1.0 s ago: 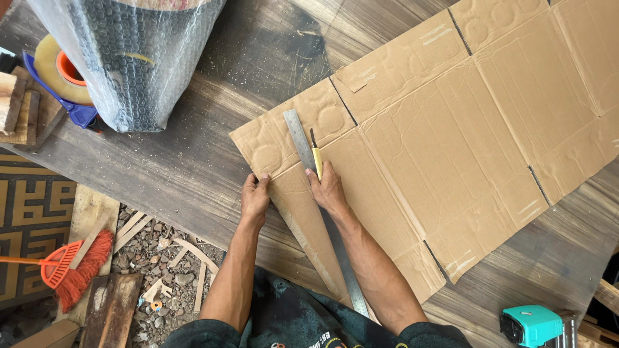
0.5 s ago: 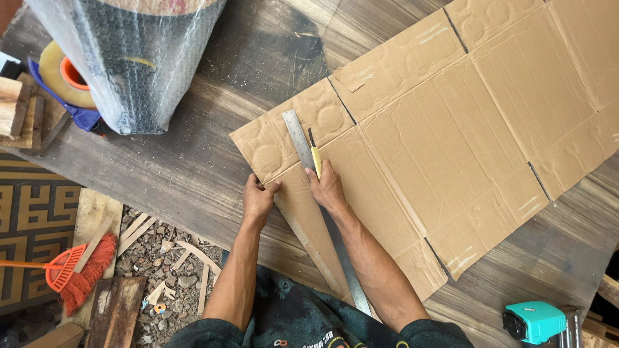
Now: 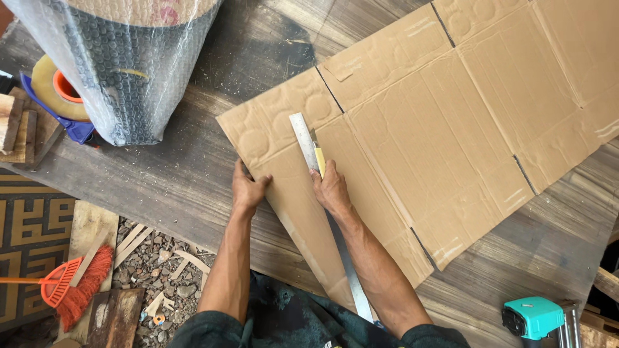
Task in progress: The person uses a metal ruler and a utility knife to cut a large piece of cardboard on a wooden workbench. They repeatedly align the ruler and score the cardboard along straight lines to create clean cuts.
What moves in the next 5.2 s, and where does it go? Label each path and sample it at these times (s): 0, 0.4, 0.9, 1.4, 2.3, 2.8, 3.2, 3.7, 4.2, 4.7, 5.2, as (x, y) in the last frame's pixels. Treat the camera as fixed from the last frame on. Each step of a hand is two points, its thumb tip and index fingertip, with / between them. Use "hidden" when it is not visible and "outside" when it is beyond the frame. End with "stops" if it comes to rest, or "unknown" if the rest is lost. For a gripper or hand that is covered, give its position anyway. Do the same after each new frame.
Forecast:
large flattened cardboard box: (464, 116) (459, 109) (454, 101) (451, 95) (449, 88) (454, 86) (447, 86) (446, 88) (446, 87) (453, 92) (462, 95)
long metal ruler: (332, 217) (336, 215) (344, 218) (349, 221) (350, 221) (354, 216) (342, 213) (333, 209) (337, 217) (342, 220) (347, 225)
yellow utility knife: (320, 159) (328, 156) (333, 156) (339, 159) (343, 161) (350, 158) (336, 153) (328, 152) (331, 158) (337, 160) (339, 164)
left hand: (270, 176)/(246, 158) (281, 194)/(269, 193) (275, 168)/(244, 151) (271, 186)/(278, 192) (286, 173)/(290, 180) (293, 159)/(303, 173) (327, 171)/(285, 157) (307, 165)/(309, 161) (299, 159)/(256, 141) (304, 160)/(259, 135) (312, 178)/(272, 144)
right hand: (313, 171)/(322, 172) (322, 168)/(330, 170) (324, 169)/(335, 170) (329, 171)/(340, 171) (333, 173)/(344, 178) (342, 167)/(350, 177) (328, 164)/(336, 170) (317, 162)/(327, 172) (320, 171)/(331, 177) (326, 172)/(337, 178) (329, 176)/(340, 180)

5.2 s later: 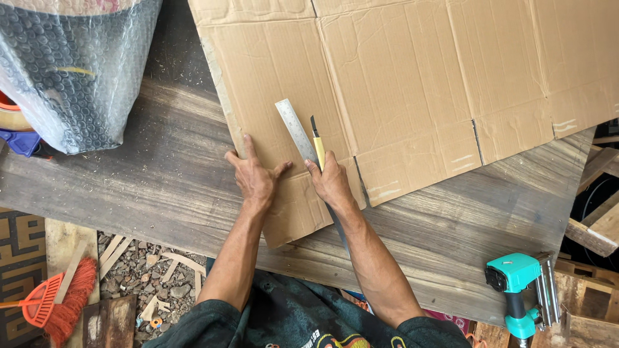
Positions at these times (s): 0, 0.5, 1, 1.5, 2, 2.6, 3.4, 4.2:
large flattened cardboard box: (435, 66) (429, 66) (412, 98) (404, 89) (399, 95) (378, 106) stops
long metal ruler: (332, 210) (342, 210) (350, 215) (352, 221) (350, 224) (328, 223) (350, 240) (363, 238)
yellow utility knife: (318, 148) (335, 151) (348, 159) (358, 169) (360, 178) (343, 191) (380, 209) (383, 205)
left hand: (291, 166)/(246, 134) (261, 143)/(231, 108) (244, 139)/(223, 105) (291, 157)/(268, 112) (348, 167)/(342, 145) (344, 187)/(344, 152) (360, 212)/(367, 177) (369, 208)/(368, 173)
right hand: (309, 162)/(320, 164) (325, 163)/(335, 167) (337, 171)/(346, 175) (348, 177)/(355, 182) (349, 184)/(357, 189) (330, 196)/(337, 205) (362, 212)/(369, 219) (367, 211)/(375, 217)

